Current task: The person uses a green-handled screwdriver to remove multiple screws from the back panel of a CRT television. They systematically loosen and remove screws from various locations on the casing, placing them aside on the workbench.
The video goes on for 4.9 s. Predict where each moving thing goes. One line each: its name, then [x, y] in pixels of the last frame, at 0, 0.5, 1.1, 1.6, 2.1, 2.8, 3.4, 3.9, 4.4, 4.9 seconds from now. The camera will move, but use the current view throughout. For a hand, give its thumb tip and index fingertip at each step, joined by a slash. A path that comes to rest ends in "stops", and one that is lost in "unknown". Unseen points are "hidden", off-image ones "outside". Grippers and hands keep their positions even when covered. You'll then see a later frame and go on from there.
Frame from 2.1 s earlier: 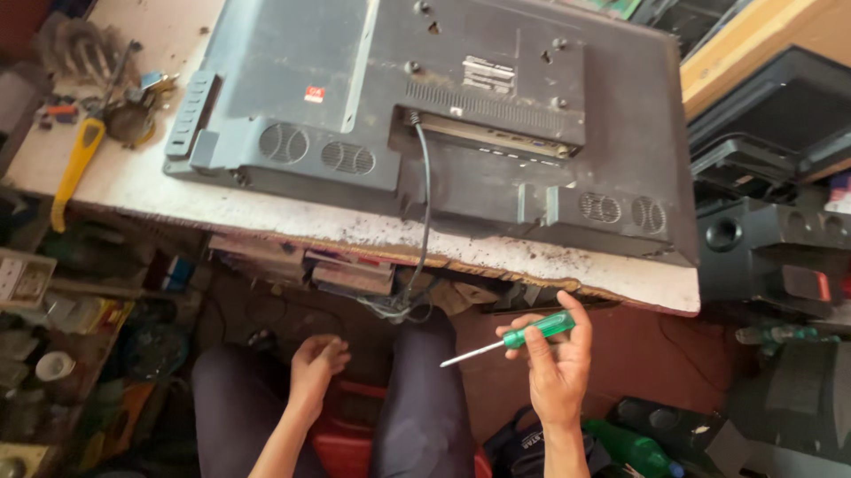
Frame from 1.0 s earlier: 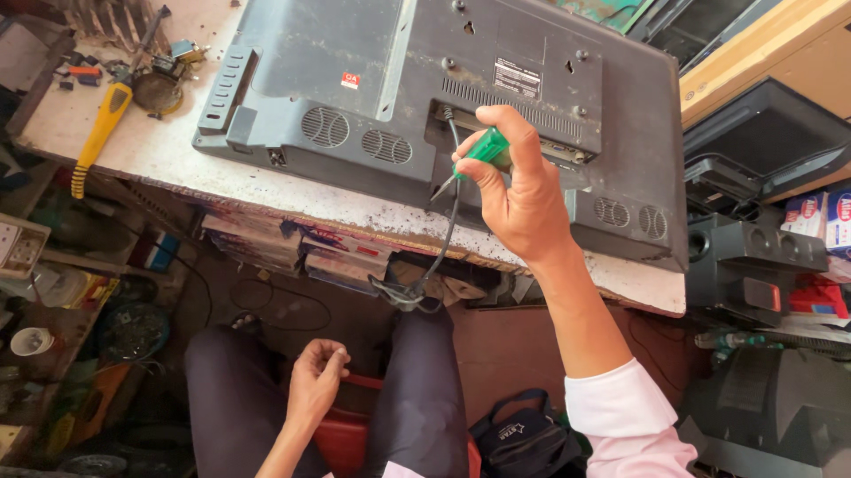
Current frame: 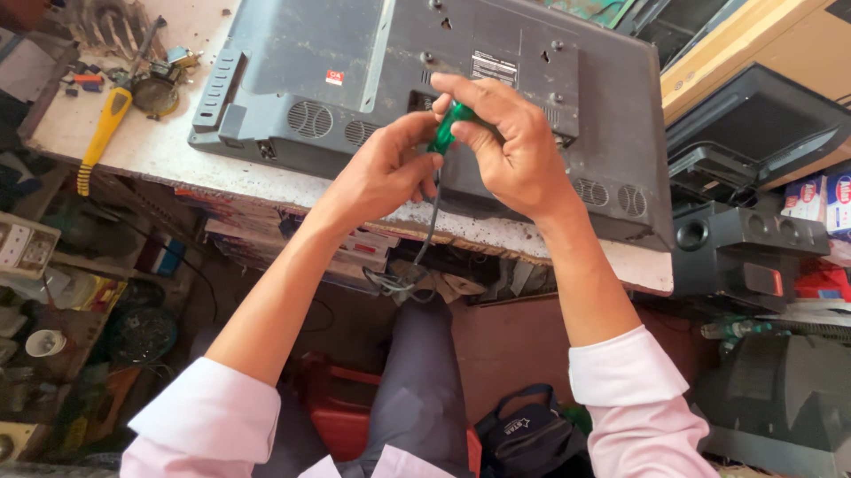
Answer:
green-handled screwdriver: [445, 133] [434, 118] [438, 119] [452, 122] [469, 112] [471, 115] [509, 125] [416, 89] [350, 52] [344, 58]
left hand: [439, 158]/[451, 129] [436, 145]/[423, 134] [438, 143]/[443, 134] [475, 151]/[432, 124] [473, 113]/[478, 83] [426, 171]/[429, 169] [441, 160]/[448, 157] [345, 196]/[348, 186] [307, 184]/[318, 169] [304, 132]/[306, 108]
right hand: [451, 128]/[442, 87] [422, 131]/[421, 90] [431, 123]/[423, 84] [438, 160]/[443, 135] [443, 143]/[452, 111] [455, 130]/[463, 101] [485, 137]/[495, 115] [392, 103]/[399, 79] [329, 76]/[338, 49] [322, 83]/[336, 55]

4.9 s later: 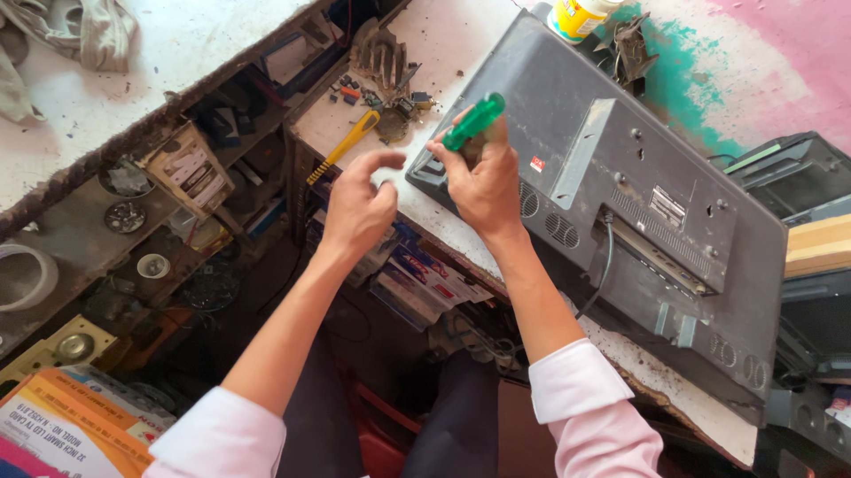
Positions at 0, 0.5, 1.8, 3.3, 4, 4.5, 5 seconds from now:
green-handled screwdriver: [468, 129] [448, 122] [414, 161] [384, 257] [361, 266] [470, 200] [468, 208]
left hand: [390, 183]/[401, 159] [424, 162]/[422, 156] [411, 211]/[409, 188] [364, 276]/[362, 263] [351, 280]/[342, 269] [356, 271]/[355, 278] [356, 264]/[367, 261]
right hand: [434, 144]/[461, 123] [449, 111]/[461, 77] [418, 184]/[411, 133] [371, 252]/[376, 231] [355, 263]/[346, 237] [446, 200]/[455, 190] [443, 207]/[452, 197]

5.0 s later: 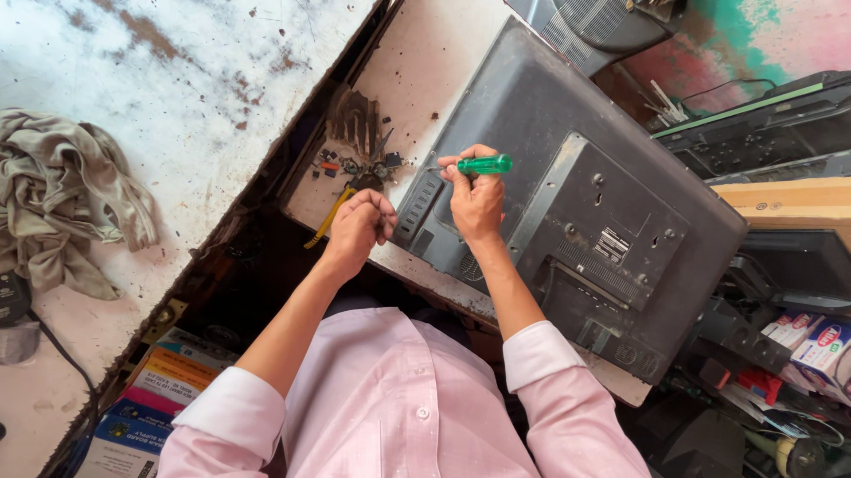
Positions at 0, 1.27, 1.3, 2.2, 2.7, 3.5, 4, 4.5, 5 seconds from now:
green-handled screwdriver: [476, 166] [443, 160] [443, 157] [452, 161] [461, 172] [432, 178] [522, 226] [500, 218] [456, 179]
left hand: [377, 213]/[386, 211] [465, 167]/[433, 153] [465, 164]/[432, 150] [407, 151]/[403, 147] [413, 173]/[419, 169] [396, 175]/[399, 171] [386, 163]/[390, 168] [386, 157]/[397, 145] [386, 208]/[383, 192]
right hand: [454, 164]/[462, 155] [427, 168]/[429, 161] [428, 165]/[430, 159] [436, 161]/[438, 146] [432, 170]/[447, 155] [415, 176]/[422, 158] [495, 210]/[500, 206] [474, 204]/[478, 198] [435, 174]/[449, 165]

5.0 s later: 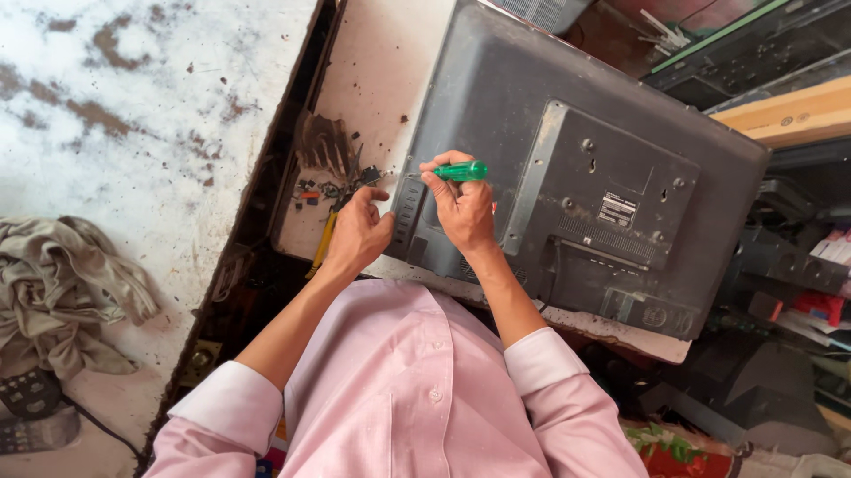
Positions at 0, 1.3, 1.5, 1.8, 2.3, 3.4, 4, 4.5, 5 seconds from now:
green-handled screwdriver: [449, 173] [441, 174] [437, 175] [442, 173] [463, 175] [459, 187] [448, 187] [432, 193] [424, 194]
left hand: [389, 214]/[383, 199] [403, 203]/[400, 179] [405, 207]/[401, 182] [413, 208]/[401, 184] [402, 192]/[402, 172] [385, 180]/[397, 176] [396, 180]/[402, 177] [399, 183]/[403, 178] [399, 191]/[398, 183]
right hand: [427, 172]/[440, 160] [414, 176]/[417, 159] [418, 177]/[422, 153] [420, 172]/[424, 152] [441, 173]/[445, 157] [435, 181]/[440, 173] [427, 183]/[429, 175] [418, 183]/[420, 177] [410, 188]/[422, 159]

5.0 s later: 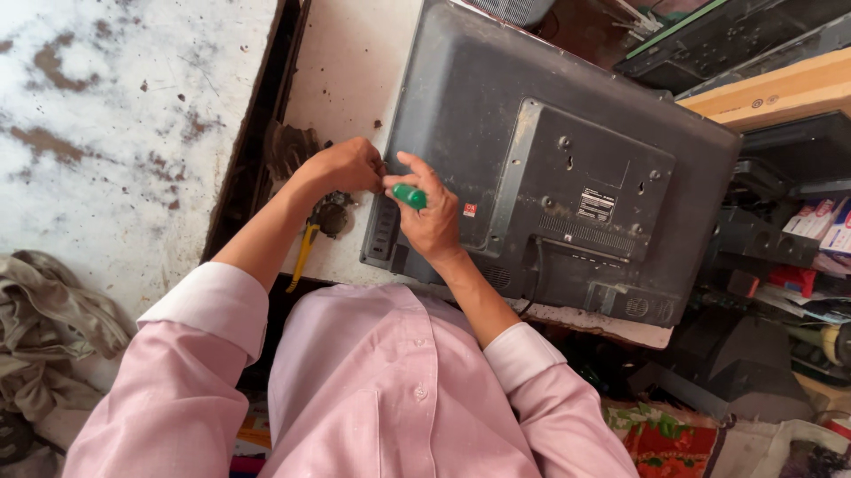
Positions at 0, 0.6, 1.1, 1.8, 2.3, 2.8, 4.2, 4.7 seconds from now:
green-handled screwdriver: [404, 194] [428, 190] [490, 204] [556, 221] [585, 230] [509, 224] [501, 230] [494, 213]
left hand: [380, 191]/[378, 182] [391, 190]/[379, 182] [372, 168]/[364, 168] [189, 148]/[164, 142] unknown
right hand: [390, 189]/[400, 159] [404, 184]/[413, 168] [456, 193]/[470, 180] [512, 203]/[530, 194] [546, 220]/[554, 215] [484, 221]/[497, 217] [473, 218]/[478, 215] [476, 223]/[473, 210]

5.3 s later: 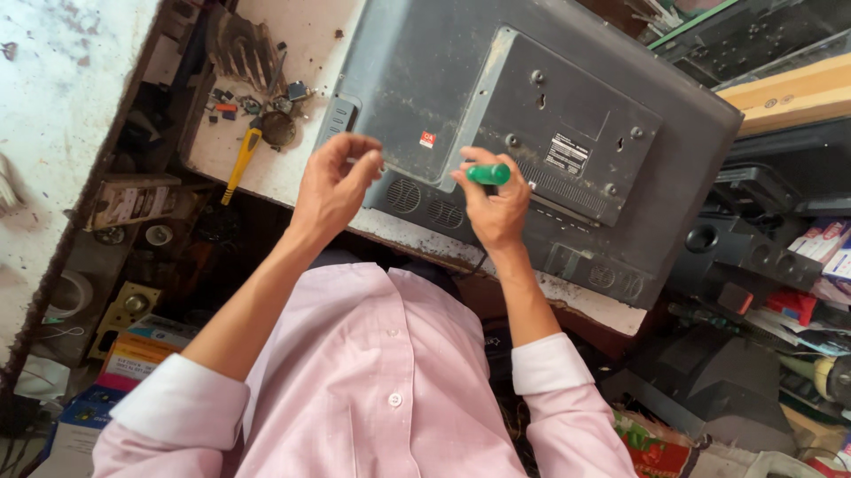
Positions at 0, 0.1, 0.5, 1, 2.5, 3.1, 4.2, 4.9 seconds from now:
green-handled screwdriver: [483, 174] [492, 171] [492, 169] [492, 173] [543, 198] [492, 174] [498, 178] [523, 183]
left hand: [376, 155]/[378, 150] [373, 170]/[374, 164] [381, 187]/[382, 181] [385, 191]/[387, 184] [433, 174]/[434, 185] [394, 158]/[392, 151] [385, 163]/[383, 162] [406, 169]/[413, 166]
right hand: [455, 172]/[467, 153] [461, 175]/[470, 151] [460, 176]/[473, 157] [468, 172]/[479, 154] [513, 185]/[526, 179] [468, 172]/[475, 164] [465, 178]/[474, 161] [491, 180]/[504, 163]

